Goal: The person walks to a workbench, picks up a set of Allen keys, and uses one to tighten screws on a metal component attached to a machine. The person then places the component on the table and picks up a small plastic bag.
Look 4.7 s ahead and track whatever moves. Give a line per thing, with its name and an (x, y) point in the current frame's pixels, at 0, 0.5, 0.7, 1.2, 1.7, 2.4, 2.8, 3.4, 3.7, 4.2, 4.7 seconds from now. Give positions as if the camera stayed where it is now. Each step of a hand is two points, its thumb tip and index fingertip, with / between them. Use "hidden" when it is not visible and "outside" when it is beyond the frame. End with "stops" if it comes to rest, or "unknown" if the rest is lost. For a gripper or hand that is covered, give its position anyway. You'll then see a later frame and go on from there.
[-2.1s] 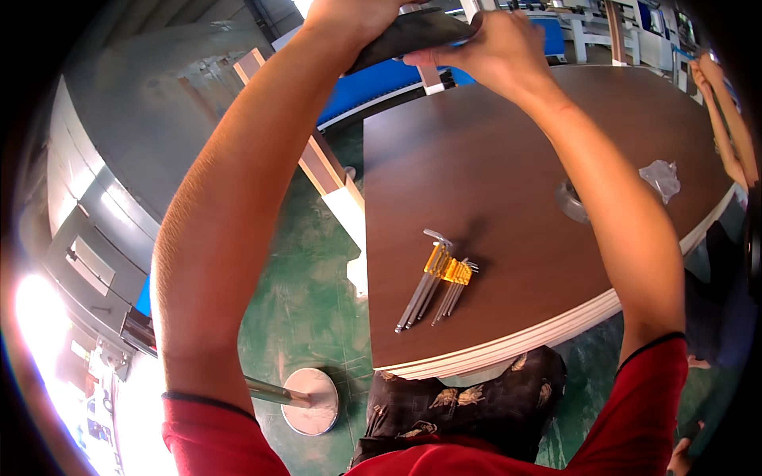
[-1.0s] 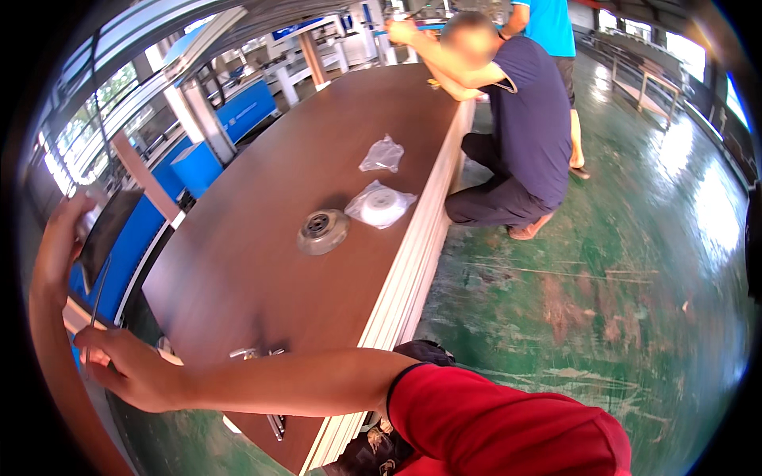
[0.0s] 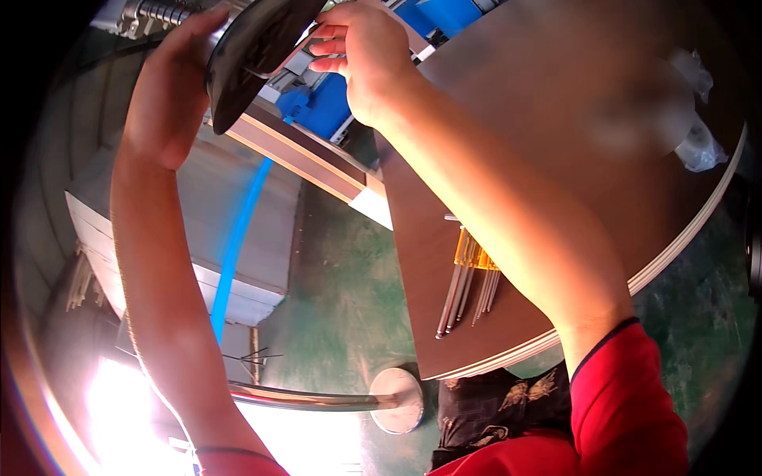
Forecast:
long silver L-shaped Allen key: (302, 44) (153, 170) (213, 157) (206, 211) (222, 143) (327, 15) (324, 10) (320, 20) (320, 23) (302, 22) outside
left hand: (196, 24)/(229, 12) (193, 33)/(231, 24) (206, 21)/(244, 13) (205, 20)/(244, 12) (209, 24)/(244, 13) (197, 27)/(234, 10) (196, 26)/(230, 10) (166, 62)/(190, 47) (272, 119)/(300, 101) (275, 42)/(295, 25) (278, 39)/(290, 24)
right hand: (316, 22)/(312, 24) (244, 152)/(232, 132) (234, 198)/(217, 183) (246, 195)/(251, 189) (237, 188)/(242, 187) outside outside outside outside outside outside

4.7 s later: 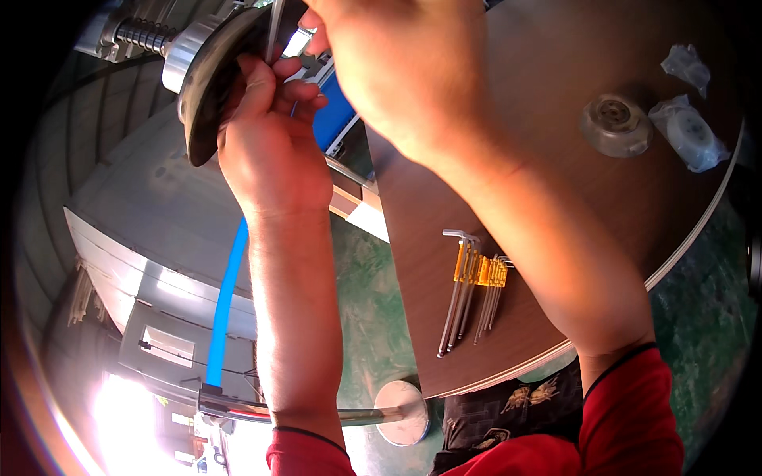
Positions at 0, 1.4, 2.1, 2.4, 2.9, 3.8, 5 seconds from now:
long silver L-shaped Allen key: (276, 19) (237, 13) (189, 181) (231, 160) (275, 97) (298, 35) (312, 45)
left hand: (253, 63)/(265, 45) (200, 29)/(222, 26) (213, 18)/(230, 25) (211, 12)/(217, 18) (214, 9)/(226, 15) (207, 21)/(229, 28) (189, 29)/(232, 27)
right hand: outside (221, 38)/(228, 78) (175, 177)/(185, 191) (203, 154)/(226, 169) (245, 121)/(264, 105) outside (340, 19)/(335, 21)

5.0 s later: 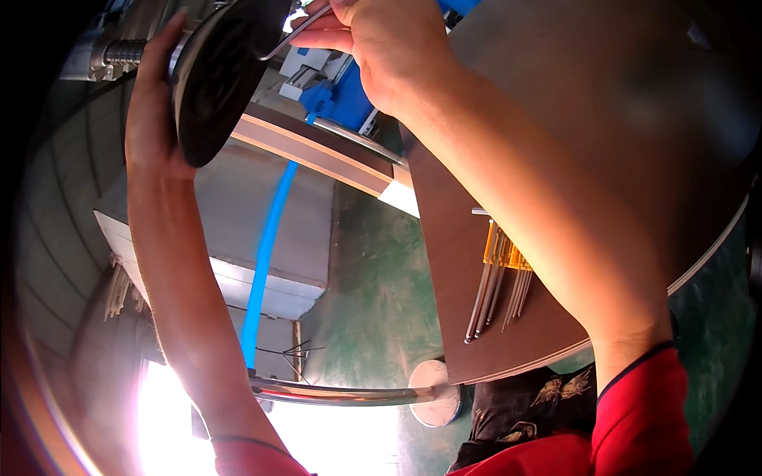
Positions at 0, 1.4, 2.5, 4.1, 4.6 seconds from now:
long silver L-shaped Allen key: (305, 25) (296, 21) (250, 15) (200, 150) (254, 115)
left hand: (173, 35)/(218, 23) (182, 25)/(222, 22) (185, 4)/(218, 5) (195, 16)/(226, 23) (193, 4)/(242, 10)
right hand: outside outside (245, 17)/(235, 22) (202, 184)/(190, 172) (233, 163)/(255, 139)

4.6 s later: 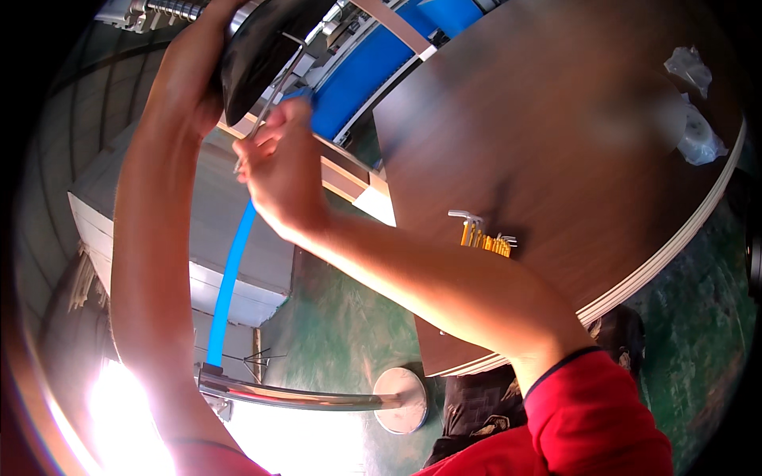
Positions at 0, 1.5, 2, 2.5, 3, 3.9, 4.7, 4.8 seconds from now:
long silver L-shaped Allen key: (272, 99) (316, 51) (305, 62) (295, 72) (307, 48) (314, 40) stops
left hand: outside outside/(263, 5) outside/(274, 12) outside/(273, 12) outside/(268, 8) outside/(275, 8) outside/(278, 7) (241, 1)/(278, 10)
right hand: (243, 141)/(269, 121) (360, 40)/(353, 39) (335, 57)/(333, 52) (312, 60)/(308, 60) (332, 28)/(328, 29) (346, 11)/(350, 12) (347, 3)/outside (342, 9)/outside

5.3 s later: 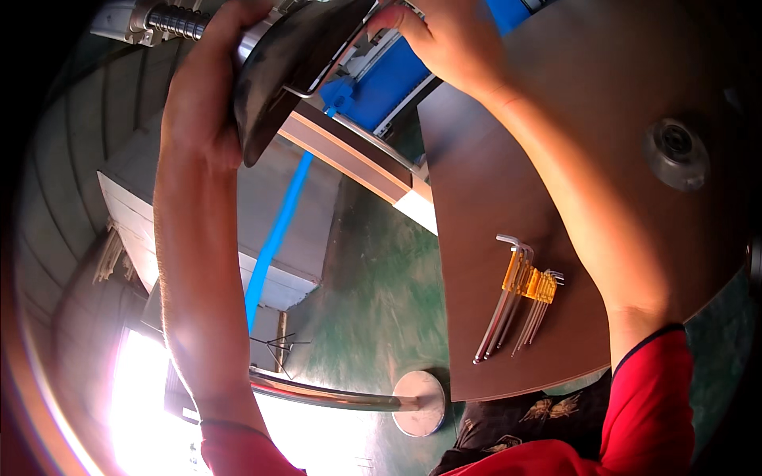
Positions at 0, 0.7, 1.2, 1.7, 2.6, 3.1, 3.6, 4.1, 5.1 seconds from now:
long silver L-shaped Allen key: (342, 51) (364, 27) (500, 93) (435, 221) (310, 115) (300, 117) (279, 152) (294, 134) (320, 96)
left hand: (255, 13)/(289, 19) (266, 8)/(281, 23) (216, 197)/(242, 162) (411, 213)/(403, 216) (212, 28)/(277, 22) (204, 51)/(272, 30) (216, 31)/(276, 32) (240, 8)/(303, 11) (207, 14)/(254, 17)
right hand: (387, 14)/outside (385, 6)/(390, 0) (540, 39)/(530, 30) (462, 229)/(455, 210) (299, 135)/(298, 139) (286, 140)/(277, 145) (272, 127)/(255, 129) (310, 108)/(295, 173) (256, 123)/(250, 91)

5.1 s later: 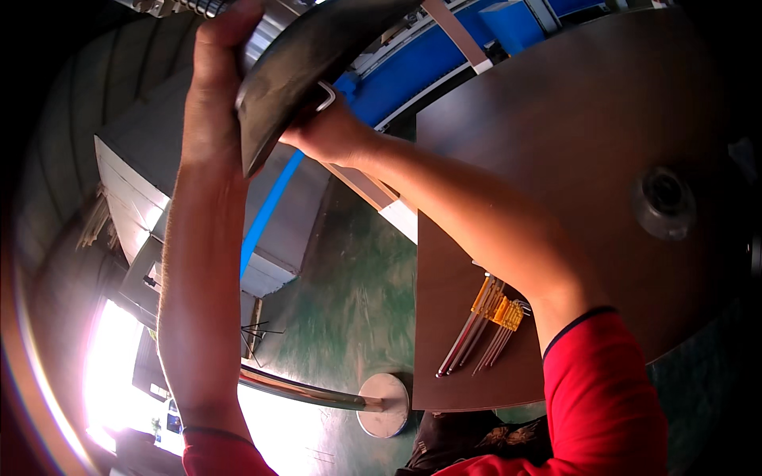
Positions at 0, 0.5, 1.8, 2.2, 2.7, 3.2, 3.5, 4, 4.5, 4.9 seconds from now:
long silver L-shaped Allen key: (319, 107) (342, 79) (305, 131) (302, 131) (309, 112) (348, 75) (356, 61) (304, 117) (261, 176) (326, 95)
left hand: (216, 16)/(264, 20) (247, 3)/(298, 5) outside/(315, 20) (306, 1)/(326, 16) outside/(317, 17) outside/(323, 10) outside/(320, 4) (272, 8)/(301, 30) outside/(311, 18) (264, 3)/(319, 15)
right hand: (254, 127)/(251, 94) (290, 86)/(295, 68) (255, 149)/(247, 156) (234, 175)/(222, 170) (272, 146)/(276, 151) (362, 53)/(368, 51) outside (298, 210)/(288, 178) (246, 274)/(226, 252) (330, 126)/(330, 102)

